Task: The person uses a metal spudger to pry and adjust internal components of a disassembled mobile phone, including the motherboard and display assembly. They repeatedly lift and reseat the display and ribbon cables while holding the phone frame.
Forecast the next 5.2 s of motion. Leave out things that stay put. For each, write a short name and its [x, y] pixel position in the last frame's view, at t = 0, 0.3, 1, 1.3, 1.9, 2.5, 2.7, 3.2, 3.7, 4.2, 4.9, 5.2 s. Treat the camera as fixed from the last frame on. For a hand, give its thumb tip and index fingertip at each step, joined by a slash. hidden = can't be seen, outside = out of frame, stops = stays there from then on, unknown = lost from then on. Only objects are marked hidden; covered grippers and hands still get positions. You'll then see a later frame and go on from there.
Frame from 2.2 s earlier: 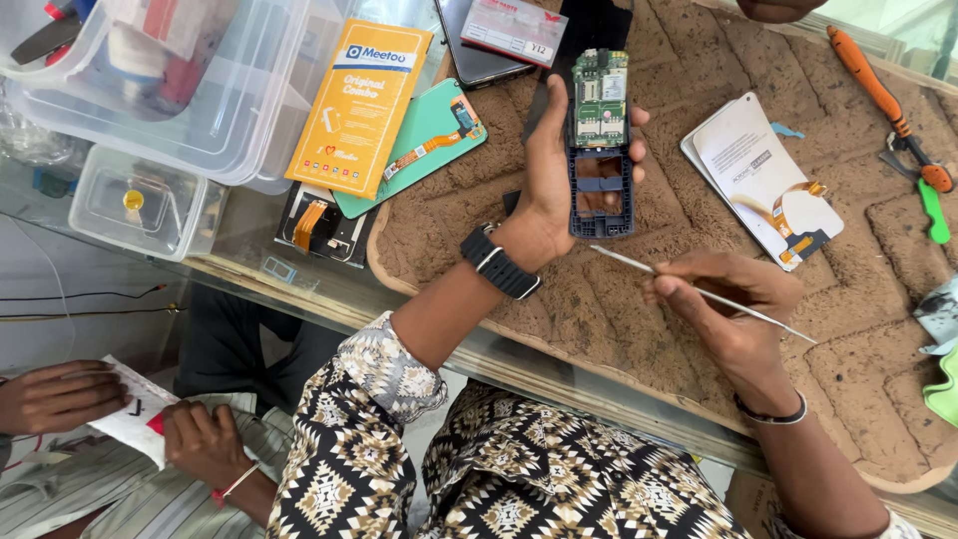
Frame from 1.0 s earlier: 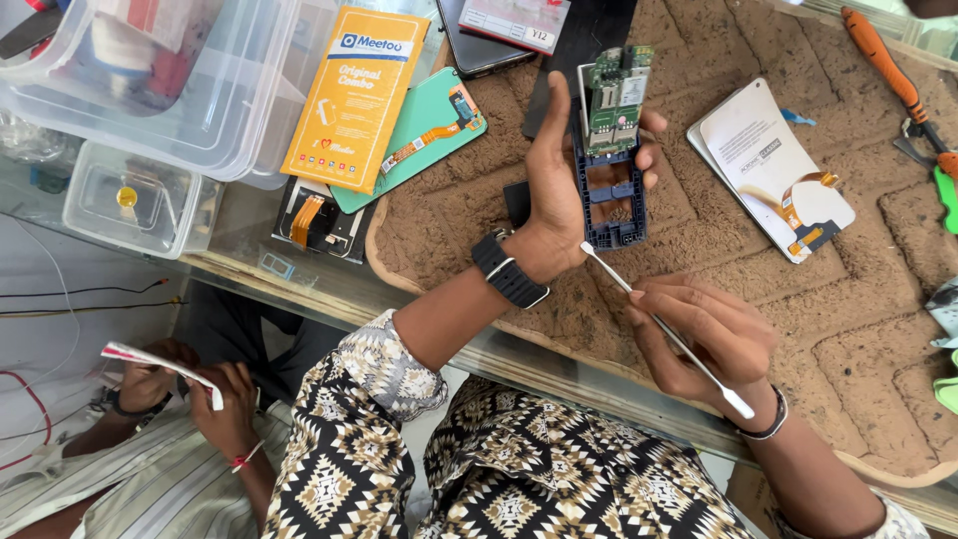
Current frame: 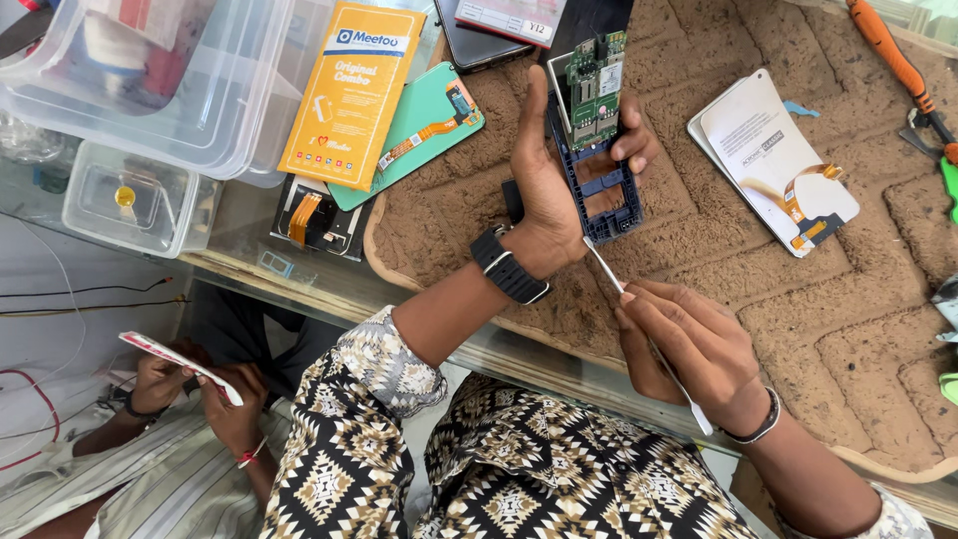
disassembled dark blue keypad phone: [596, 142] [600, 155] [609, 166] [619, 177] [622, 179] [623, 187] [617, 181] [604, 179] [604, 176] [603, 174] [583, 167] [618, 197]
metal spudger: [648, 335] [646, 336] [648, 342] [655, 349] [658, 358] [652, 350] [652, 352] [644, 359] [645, 363] [646, 362] [640, 359] [657, 355]
left hand: [517, 80]/[627, 134] [519, 89]/[639, 138] [552, 95]/[624, 161] [566, 100]/[632, 170] [568, 107]/[630, 183] [571, 116]/[635, 190] [561, 116]/[623, 191] [548, 111]/[616, 175] [539, 111]/[616, 173] [542, 110]/[613, 173] [519, 107]/[594, 164] [569, 124]/[631, 198]
right hand: [627, 308]/[630, 293] [626, 311]/[630, 290] [630, 318]/[633, 300] [641, 321]/[644, 305] [643, 326]/[647, 314] [639, 322]/[641, 309] [635, 325]/[639, 311] [632, 332]/[635, 317] [639, 336]/[642, 324] [636, 336]/[639, 323] [633, 339]/[635, 324] [643, 326]/[644, 316]

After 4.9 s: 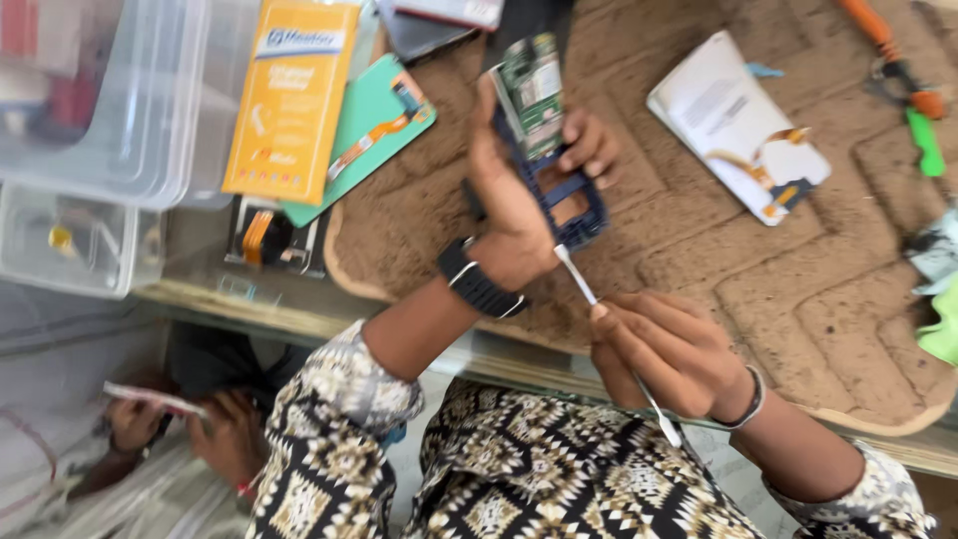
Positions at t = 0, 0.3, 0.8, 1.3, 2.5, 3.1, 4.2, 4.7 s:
disassembled dark blue keypad phone: [545, 147] [584, 176] [563, 156] [559, 153] [571, 160] [615, 213] [619, 221] [624, 227]
metal spudger: [618, 344] [635, 339] [626, 351] [625, 347] [639, 339] [652, 330] [650, 339] [652, 339]
left hand: [471, 89]/[556, 142] [524, 102]/[598, 175] [493, 89]/[577, 153] [489, 86]/[571, 149] [506, 94]/[586, 159] [581, 141]/[637, 191] [592, 158]/[637, 195] [602, 158]/[641, 222]
right hand: [611, 324]/[610, 309] [620, 309]/[620, 300] [616, 323]/[612, 311] [610, 321]/[610, 307] [619, 306]/[618, 301] [633, 294]/[637, 291] [629, 302]/[633, 304] [634, 305]/[640, 295]

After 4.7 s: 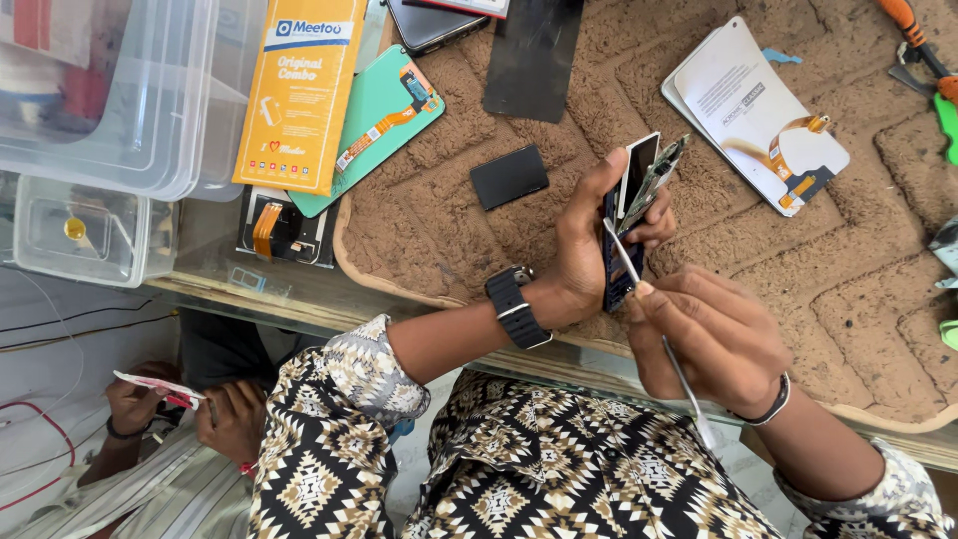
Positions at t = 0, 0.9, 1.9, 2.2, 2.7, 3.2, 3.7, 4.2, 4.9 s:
disassembled dark blue keypad phone: [630, 219] [639, 222] [639, 220] [607, 188] [595, 172] [592, 172] [616, 182] [692, 139] [714, 173]
metal spudger: [659, 331] [668, 309] [787, 216] [683, 269] [722, 267] [684, 248] [693, 243] [759, 220] [806, 205]
left hand: [609, 148]/[648, 213] [605, 156]/[655, 214] [621, 133]/[710, 195] [572, 82]/[679, 119] [545, 59]/[656, 125] [519, 87]/[634, 136] [560, 104]/[655, 149] [685, 173]/[690, 134] [694, 208]/[697, 127]
right hand: [640, 297]/[646, 287] [651, 282]/[654, 268] [740, 195]/[738, 171] [641, 250]/[646, 235] [686, 251]/[680, 223] [625, 259]/[608, 234] [637, 260]/[635, 243] [720, 198]/[693, 202] [725, 196]/[729, 169]

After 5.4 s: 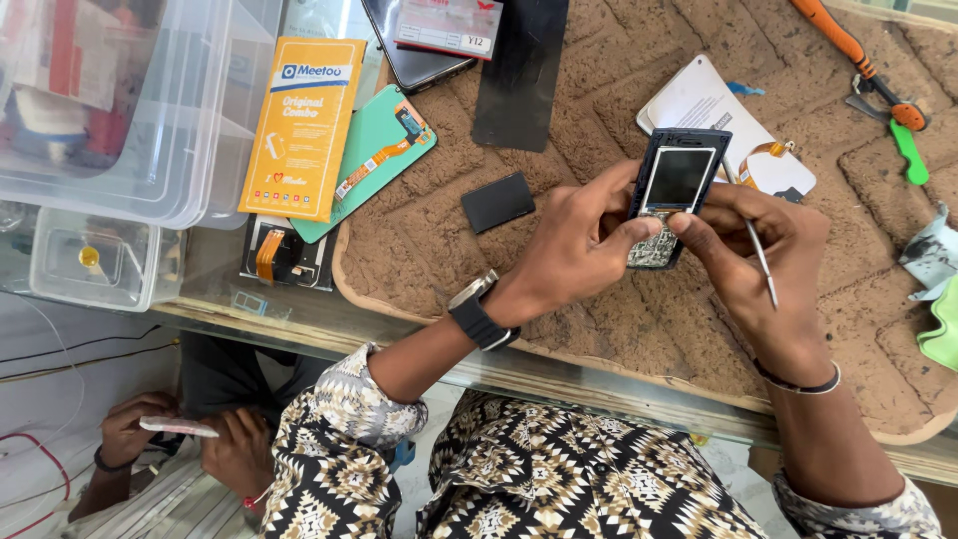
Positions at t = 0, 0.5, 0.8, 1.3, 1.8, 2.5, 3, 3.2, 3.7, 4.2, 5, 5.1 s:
disassembled dark blue keypad phone: [672, 201] [669, 197] [688, 185] [686, 203] [677, 177] [700, 199] [615, 228] [598, 216] [586, 207] [558, 197] [566, 211] [564, 210]
metal spudger: [750, 228] [747, 215] [771, 209] [812, 194] [800, 210] [810, 198] [766, 226] [734, 275] [700, 279] [679, 311] [672, 310] [671, 311]
left hand: [652, 226]/[657, 162] [656, 227]/[655, 167] [654, 238]/[656, 175] [650, 253]/[660, 206] [641, 222]/[652, 165] [661, 295]/[680, 187] [640, 197]/[649, 195] [618, 175]/[630, 191] [606, 179]/[612, 174] [579, 189]/[580, 169] [588, 205]/[588, 168] [584, 204]/[584, 167]
right hand: [676, 222]/[679, 196] [676, 219]/[680, 190] [693, 206]/[696, 183] [725, 176]/[750, 143] [725, 209]/[735, 198] [729, 191]/[748, 153] [759, 210]/[742, 152] [683, 222]/[689, 199] [642, 250]/[655, 200] [633, 260]/[641, 237] [635, 257]/[624, 234] [631, 259]/[624, 240]

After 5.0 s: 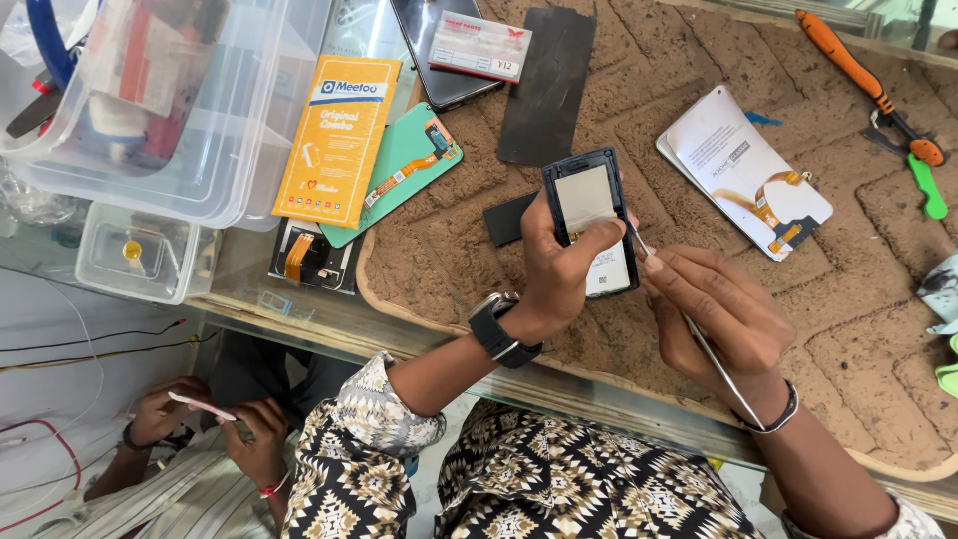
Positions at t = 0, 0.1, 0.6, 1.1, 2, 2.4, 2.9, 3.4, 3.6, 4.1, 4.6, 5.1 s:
disassembled dark blue keypad phone: [591, 225] [589, 223] [597, 232] [602, 245] [583, 232] [611, 263] [625, 276] [612, 260] [620, 267] [628, 272] stops
metal spudger: [695, 326] [694, 328] [707, 334] [711, 341] [697, 346] [711, 345] [725, 337] [698, 342] [702, 341] [712, 339] [728, 333] [730, 328]
left hand: [614, 220]/[615, 183] [610, 219]/[611, 183] [618, 231]/[623, 195] [622, 245]/[627, 216] [601, 228]/[604, 198] [634, 267]/[637, 251] [648, 284]/[655, 259] [640, 262]/[641, 246] [641, 276]/[648, 248] [659, 278]/[663, 255] [672, 261]/[678, 248] [682, 260]/[681, 246]
right hand: [659, 273]/[650, 250] [655, 274]/[651, 256] [662, 273]/[664, 258] [666, 277]/[669, 259] [648, 288]/[656, 277] [668, 282]/[677, 276] [683, 271]/[688, 271] [660, 278]/[674, 279] [667, 280]/[680, 278] [678, 273]/[691, 275] [692, 275]/[706, 273] [697, 276]/[711, 268]

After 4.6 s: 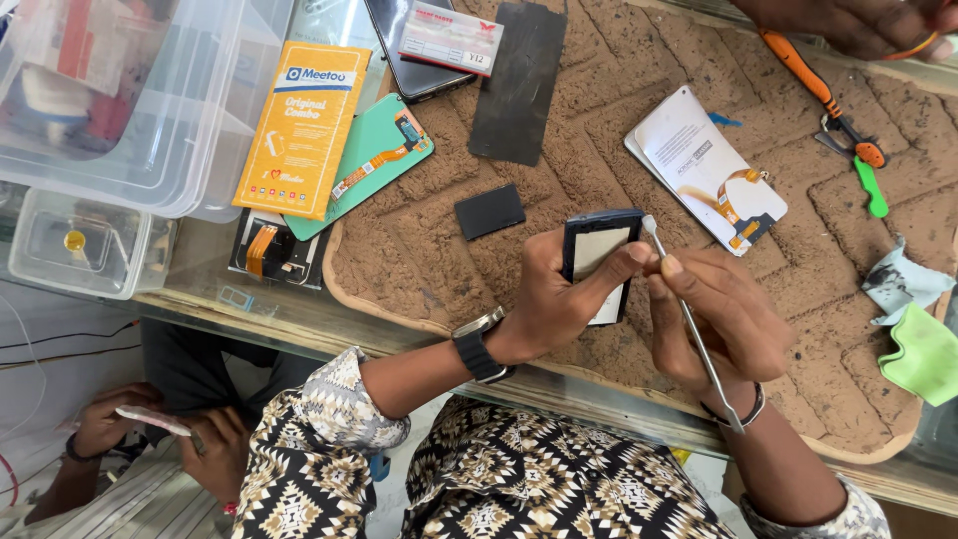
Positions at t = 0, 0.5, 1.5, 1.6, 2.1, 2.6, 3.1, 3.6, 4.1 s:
disassembled dark blue keypad phone: [600, 265] [601, 267] [622, 267] [623, 267] [619, 267] [616, 276] [608, 304] [616, 309] [619, 330]
metal spudger: [693, 323] [695, 319] [805, 268] [806, 265] [806, 272] [794, 274] [797, 294] [800, 293] [762, 284]
left hand: [640, 254]/[645, 243] [650, 254]/[648, 240] [670, 267]/[670, 246] [668, 270]/[672, 248] [665, 264]/[666, 244] [670, 263]/[664, 252] [659, 259]/[625, 306] [658, 260]/[644, 296] [659, 254]/[633, 324]
right hand: [659, 268]/[672, 266] [663, 269]/[677, 261] [735, 244]/[747, 226] [740, 247]/[750, 224] [731, 253]/[741, 229] [721, 274]/[718, 259] [698, 286]/[693, 267] [696, 285]/[691, 265] [677, 283]/[669, 267]

